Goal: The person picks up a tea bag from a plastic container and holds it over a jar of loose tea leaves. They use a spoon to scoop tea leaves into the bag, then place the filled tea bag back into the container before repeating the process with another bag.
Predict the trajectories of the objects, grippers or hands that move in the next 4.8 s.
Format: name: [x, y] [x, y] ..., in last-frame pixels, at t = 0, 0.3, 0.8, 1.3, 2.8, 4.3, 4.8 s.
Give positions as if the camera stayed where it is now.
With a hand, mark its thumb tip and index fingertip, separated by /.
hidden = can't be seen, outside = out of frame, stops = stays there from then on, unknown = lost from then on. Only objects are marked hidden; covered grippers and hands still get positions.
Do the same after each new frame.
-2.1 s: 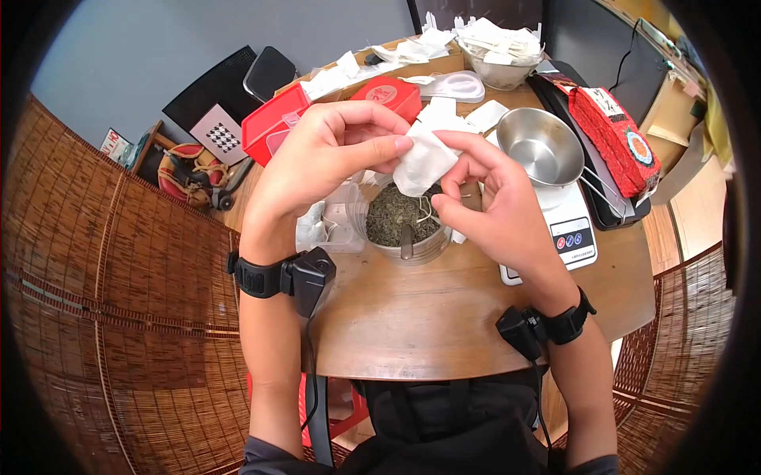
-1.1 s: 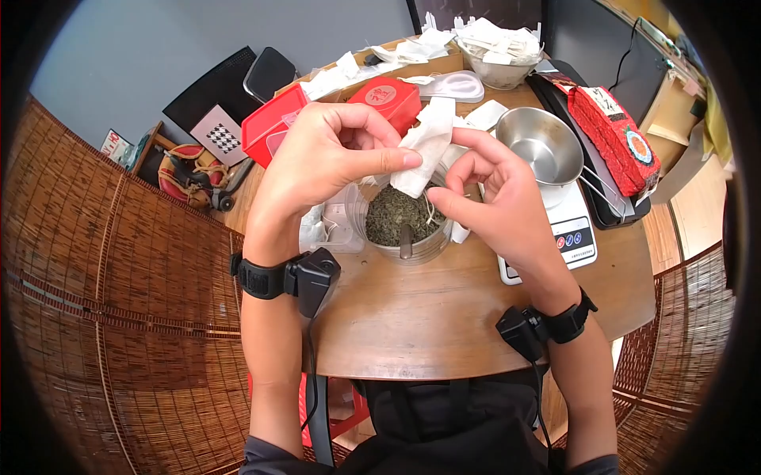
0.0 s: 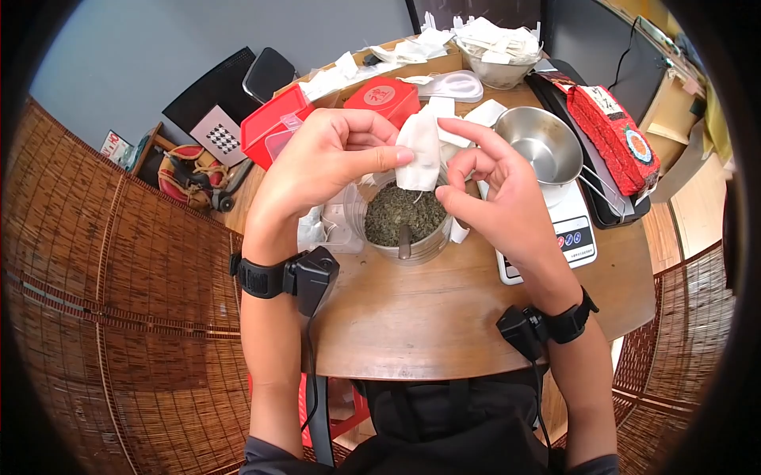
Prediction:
filled drawstring tea bag: hidden hidden hidden [309, 234] [339, 179] [415, 174] [414, 177]
left hand: [406, 156]/[404, 150] [403, 154]/[404, 154] [400, 147]/[402, 156] [310, 138]/[317, 132] [331, 185]/[322, 170] [388, 184]/[385, 176] [385, 182]/[390, 167]
right hand: [438, 193]/[439, 132] [440, 190]/[438, 127] [434, 177]/[444, 141] [474, 149]/[451, 116] [440, 168]/[445, 133] [419, 182]/[427, 152] [422, 182]/[437, 158]

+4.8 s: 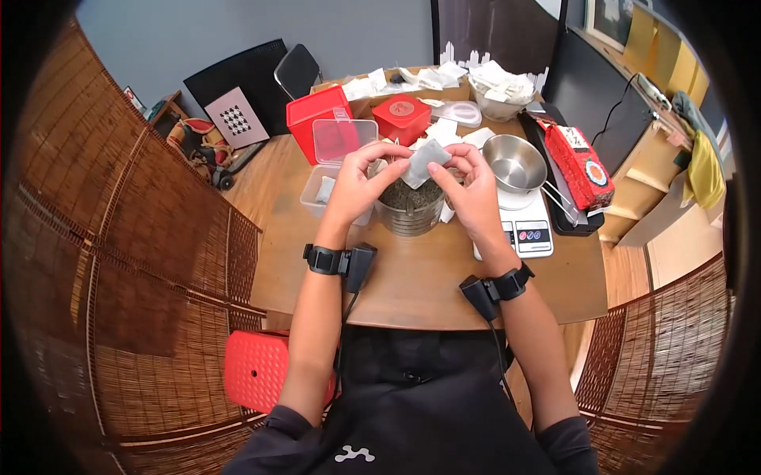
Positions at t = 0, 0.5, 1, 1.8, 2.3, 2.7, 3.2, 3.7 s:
filled drawstring tea bag: [426, 163] [421, 158] [419, 162] [417, 166] [418, 163] [413, 160] [423, 166] [452, 149]
left hand: [404, 166]/[408, 157] [417, 169]/[414, 152] [409, 172]/[408, 165] [410, 174]/[413, 161] [407, 176]/[409, 160] [405, 167]/[405, 157] [413, 177]/[412, 163] [414, 178]/[410, 170]
right hand: [429, 169]/[441, 156] [426, 175]/[433, 156] [430, 188]/[432, 154] [429, 192]/[432, 149] [429, 196]/[428, 149] [424, 199]/[422, 153] [427, 185]/[428, 170] [460, 159]/[469, 155]

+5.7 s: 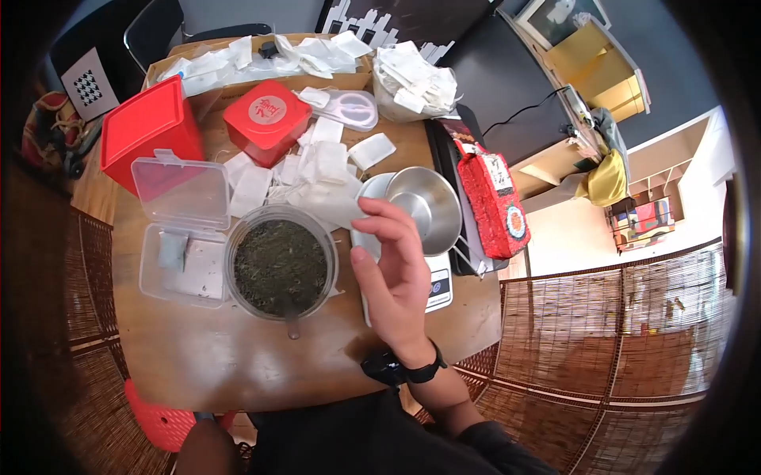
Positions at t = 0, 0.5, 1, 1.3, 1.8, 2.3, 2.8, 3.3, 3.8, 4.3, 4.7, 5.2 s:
filled drawstring tea bag: hidden hidden hidden [126, 348] [152, 295] [179, 255] [295, 224] [314, 216] [307, 212] [306, 214] [305, 206] [301, 203]

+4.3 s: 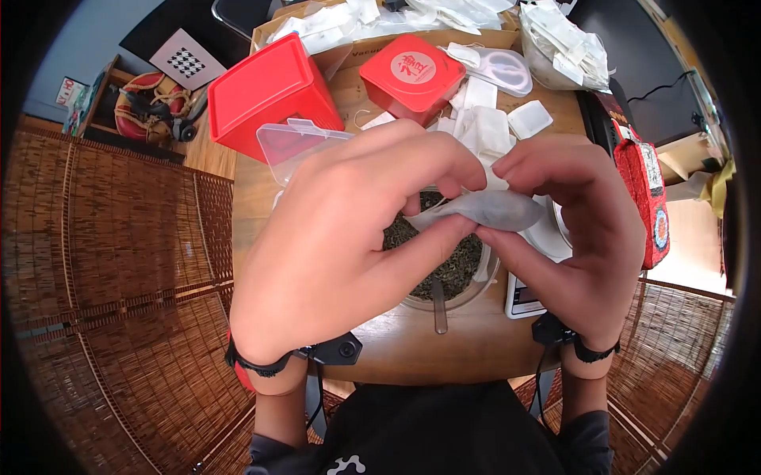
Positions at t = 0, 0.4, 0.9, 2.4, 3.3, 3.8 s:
filled drawstring tea bag: [490, 210] [492, 202] [487, 198] [486, 208] [483, 200] [469, 229]
left hand: [446, 228]/[463, 188] [445, 230]/[471, 179] [447, 222]/[471, 174] [429, 221]/[455, 174] [437, 221]/[472, 161] [455, 236]/[447, 216]
right hand: [496, 237]/[518, 180] [503, 240]/[544, 184] [499, 253]/[549, 190] [518, 227]/[535, 197] [506, 218]/[514, 177] [507, 219]/[512, 188]

